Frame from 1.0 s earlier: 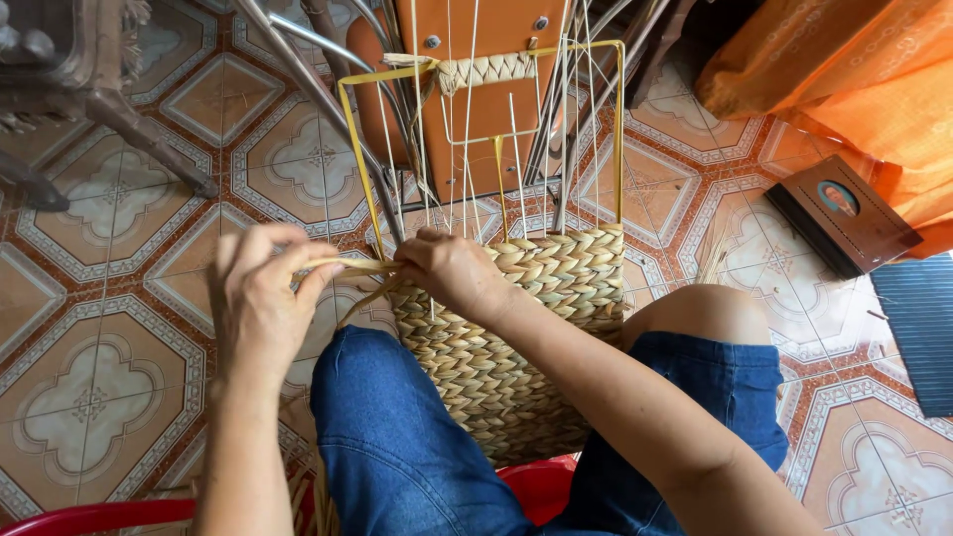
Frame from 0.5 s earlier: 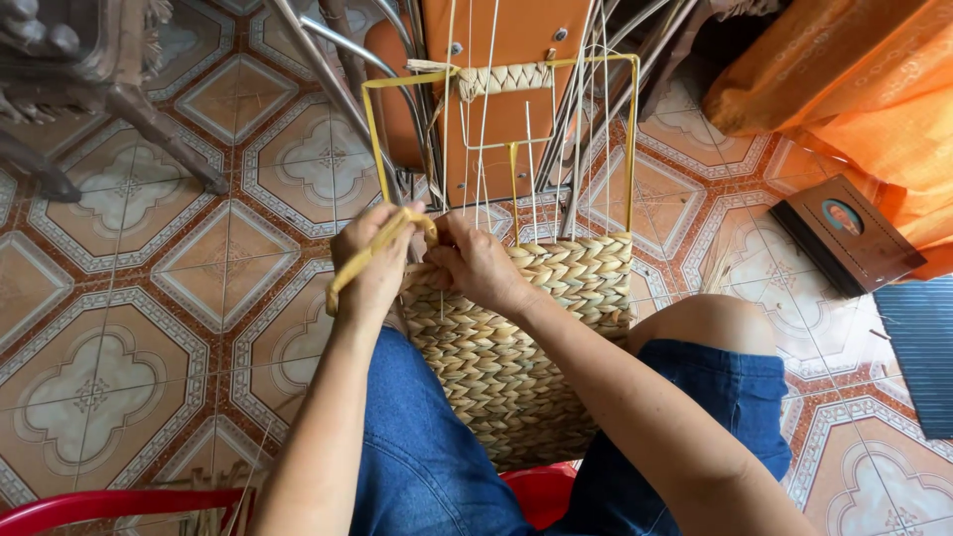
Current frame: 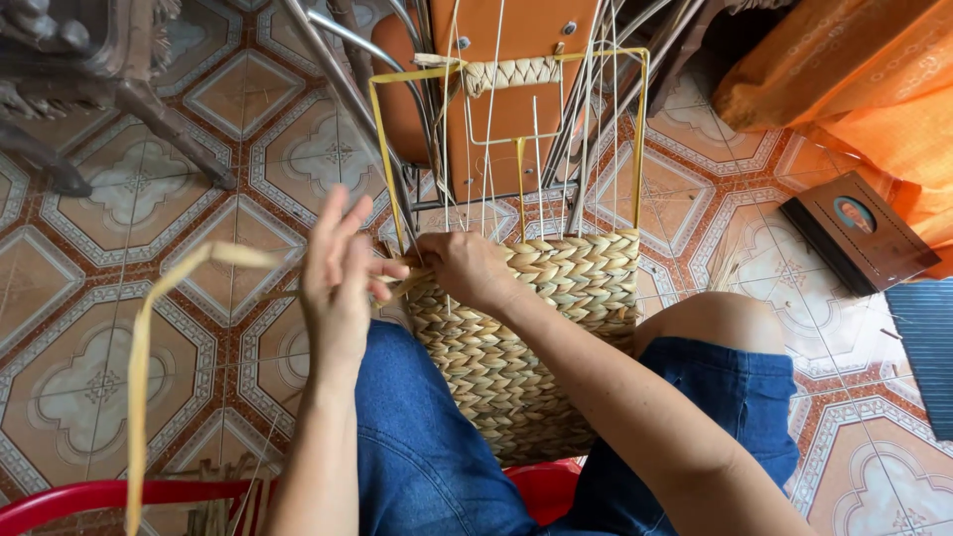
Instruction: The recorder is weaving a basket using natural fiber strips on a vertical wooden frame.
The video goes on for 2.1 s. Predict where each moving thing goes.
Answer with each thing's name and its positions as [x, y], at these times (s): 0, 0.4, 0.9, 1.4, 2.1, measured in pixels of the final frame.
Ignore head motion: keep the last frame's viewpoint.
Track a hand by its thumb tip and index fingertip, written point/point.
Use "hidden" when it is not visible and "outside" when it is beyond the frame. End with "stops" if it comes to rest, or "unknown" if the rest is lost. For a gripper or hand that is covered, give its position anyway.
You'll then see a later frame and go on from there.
tan natural fiber strip: [156, 295] [395, 278] [368, 279] [396, 192] [322, 268]
left hand: [355, 246]/[336, 196] [401, 275]/[379, 269] [366, 285]/[361, 273] [382, 226]/[384, 221] [352, 265]/[356, 257]
right hand: [424, 250]/[421, 251] [427, 243]/[435, 233] [407, 283]/[403, 261] [409, 234]/[424, 227] [389, 242]/[379, 234]

